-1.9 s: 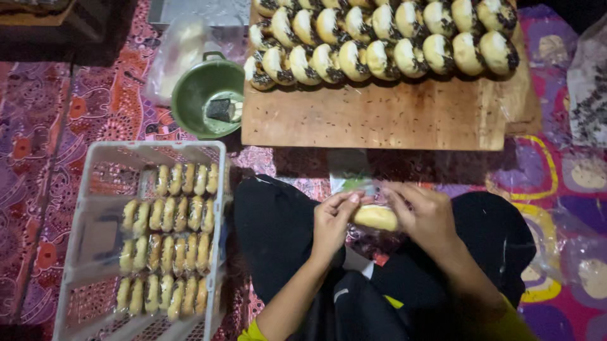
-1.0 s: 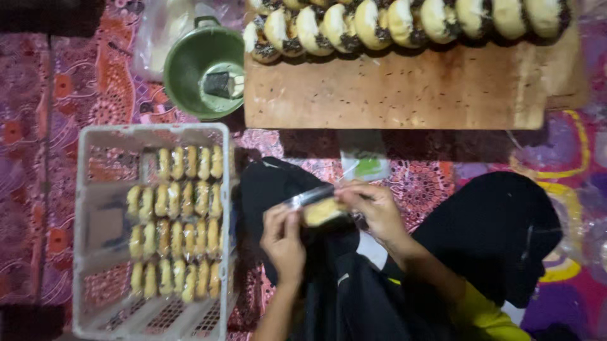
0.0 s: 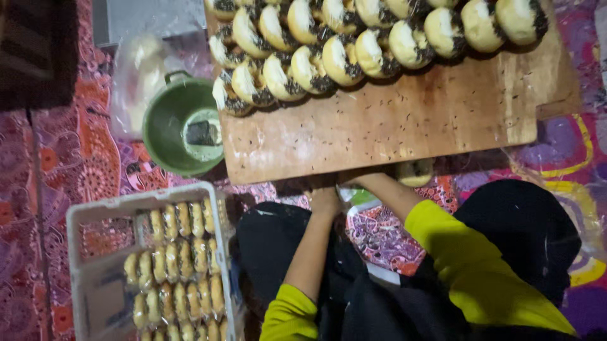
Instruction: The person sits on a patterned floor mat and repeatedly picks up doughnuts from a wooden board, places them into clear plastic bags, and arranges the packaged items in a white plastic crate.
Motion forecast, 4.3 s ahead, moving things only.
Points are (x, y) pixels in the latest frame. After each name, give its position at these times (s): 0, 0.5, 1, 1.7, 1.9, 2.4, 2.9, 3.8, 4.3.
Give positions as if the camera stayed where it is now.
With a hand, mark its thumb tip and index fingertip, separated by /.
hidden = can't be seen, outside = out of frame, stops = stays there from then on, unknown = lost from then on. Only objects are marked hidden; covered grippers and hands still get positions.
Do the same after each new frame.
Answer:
sprinkled doughnut: (522, 19) (522, 19) (536, 6) (476, 136) (414, 250) (340, 218) (403, 296) (283, 245) (403, 182)
clear plastic bag: hidden (356, 199) (324, 209) (352, 193) (352, 210) (347, 224) (401, 295) (282, 253) (403, 181)
left hand: (350, 206)/(332, 181) (349, 197)/(322, 183) (294, 199)/(311, 188) (306, 195)/(330, 179) (313, 199)/(339, 177) (340, 211)/(349, 198) (380, 271)/(394, 272) (268, 284)/(267, 282) (388, 180)/(388, 177)
right hand: (329, 178)/(326, 156) (348, 192)/(350, 157) (520, 11)/outside (435, 154)/(560, 98) (400, 261)/(496, 213) (388, 272)/(441, 209) (420, 279)/(407, 262) (309, 260)/(307, 252) (411, 178)/(420, 178)

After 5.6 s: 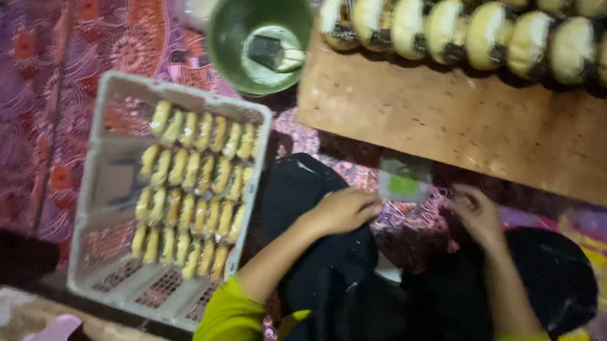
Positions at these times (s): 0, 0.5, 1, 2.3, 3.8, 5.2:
sprinkled doughnut: outside outside outside (496, 241) (323, 242) (508, 202)
clear plastic bag: hidden (409, 193) (371, 187) (479, 230) (321, 236) hidden
left hand: (376, 213)/(374, 208) (395, 195)/(394, 167) (354, 169)/(371, 165) (492, 236)/(496, 221) (305, 252)/(302, 248) (352, 172)/(367, 169)
right hand: (451, 204)/(454, 190) (412, 176)/(418, 153) outside (511, 308)/outside (349, 239)/(350, 237) (579, 155)/outside

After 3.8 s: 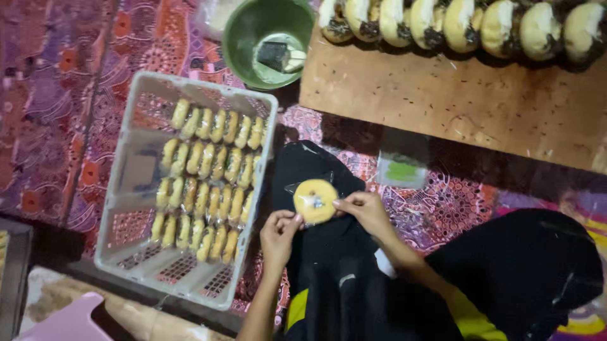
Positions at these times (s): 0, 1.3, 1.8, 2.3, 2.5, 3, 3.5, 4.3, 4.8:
sprinkled doughnut: (316, 201) (483, 157) (483, 157) (483, 157) (483, 157) (483, 157) (483, 157) (483, 157) (475, 173)
sprinkled doughnut: (586, 33) (586, 33) (581, 109) (446, 170) (443, 163) (450, 219) (455, 266) (360, 202) (458, 179)
clear plastic bag: hidden (352, 163) (356, 176) (422, 156) (441, 164) (451, 212) (404, 207) (359, 202) hidden
left hand: (302, 215)/(299, 212) (340, 143)/(353, 141) (340, 152)/(361, 149) (391, 141)/(411, 134) (429, 162)/(433, 153) (432, 190)/(441, 188) (443, 279)/(458, 276) (346, 225)/(344, 214) (451, 184)/(436, 161)
right hand: (341, 203)/(343, 202) (528, 98)/(576, 76) (556, 139)/outside (451, 205)/(570, 160) (439, 196)/(566, 159) (484, 212)/(481, 194) (460, 262)/(452, 216) (374, 204)/(374, 191) (491, 174)/(478, 169)

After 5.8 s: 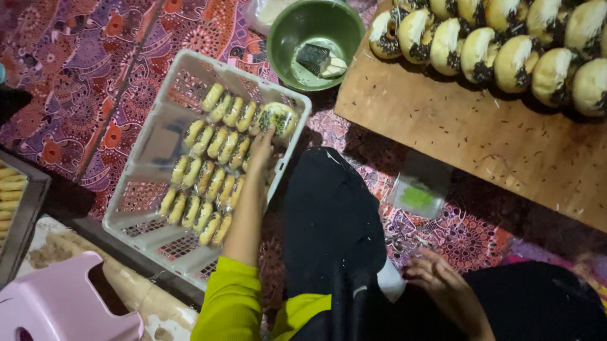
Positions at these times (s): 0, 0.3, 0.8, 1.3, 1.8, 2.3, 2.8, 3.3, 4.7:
sprinkled doughnut: (593, 87) (593, 87) (593, 87) (603, 89) (595, 162) (468, 211) (516, 241) (485, 203) (378, 199)
clear plastic bag: hidden hidden (419, 198) (382, 173) (384, 180) (443, 189) (454, 196) (484, 203) (376, 199)
left hand: (272, 125)/(273, 131) (346, 166)/(345, 161) (405, 196)/(400, 175) (376, 148)/(390, 151) (368, 158)/(387, 159) (428, 177)/(439, 170) (451, 198)/(454, 178) (483, 206)/(484, 198) (352, 204)/(354, 205)
right hand: (439, 263)/(419, 251) (460, 231)/(457, 218) (424, 184)/(425, 180) (589, 105)/outside (565, 183)/outside (470, 250)/(594, 227) (510, 275)/outside (482, 249)/outside (410, 208)/(402, 204)

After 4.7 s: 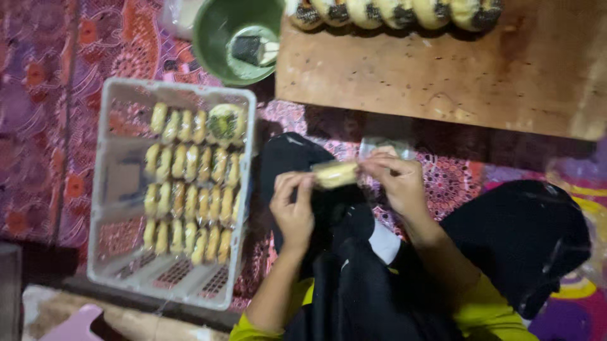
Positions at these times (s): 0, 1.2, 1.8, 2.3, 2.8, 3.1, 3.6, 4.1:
sprinkled doughnut: (335, 174) (475, 149) stops
sprinkled doughnut: (474, 10) (474, 10) (509, 1) (554, 54) (452, 178) (439, 165) (454, 206) (459, 254)
clear plastic bag: hidden (385, 154) (354, 150) (372, 140) (431, 164) (438, 164) (453, 203) (453, 250)
left hand: (311, 185)/(315, 186) (391, 155)/(376, 130) (331, 135)/(350, 133) (345, 122)/(365, 113) (427, 146)/(427, 131) (441, 156)/(445, 149) (430, 170)/(431, 161) (450, 249)/(458, 251)
right hand: (370, 175)/(362, 173) (392, 150)/(390, 146) (483, 23)/outside (509, 79)/outside (441, 205)/(551, 137) (455, 198)/(566, 148) (484, 187)/(483, 177) (542, 198)/(550, 176)

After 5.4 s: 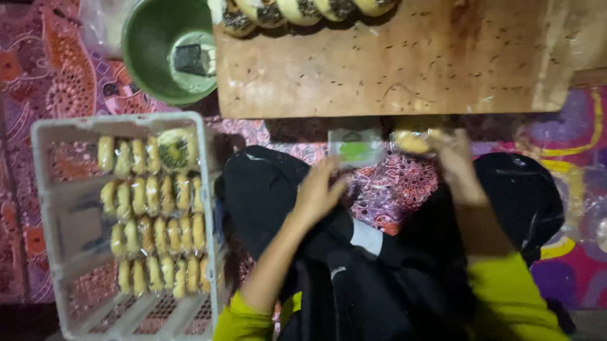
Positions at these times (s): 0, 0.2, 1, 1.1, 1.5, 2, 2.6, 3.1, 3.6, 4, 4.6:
sprinkled doughnut: (414, 142) (431, 139) (437, 137) (438, 136) (443, 135) stops
sprinkled doughnut: (376, 5) (376, 5) (376, 5) outside (408, 42) (401, 199) (393, 167) (443, 270) (429, 268) (399, 263) (293, 212)
clear plastic bag: hidden hidden (297, 152) (299, 153) (281, 181) (333, 149) (385, 159) (427, 247) (421, 254) (397, 256) (293, 211)
left hand: (345, 181)/(340, 162) (334, 144)/(329, 133) (286, 140)/(306, 132) (279, 138)/(298, 130) (257, 162)/(284, 154) (298, 138)/(325, 126) (386, 168)/(373, 145) (416, 234)/(428, 231) (412, 237)/(427, 229) (399, 239)/(421, 233) (279, 230)/(275, 224)
right hand: (424, 139)/(433, 137) (428, 124)/(442, 120) (386, 101)/(392, 70) (380, 23)/outside (418, 82)/(472, 6) (389, 197)/(474, 148) (418, 199)/(454, 167) (484, 193)/(479, 173) (454, 198)/(460, 185) (405, 257)/(396, 236) (314, 206)/(317, 205)

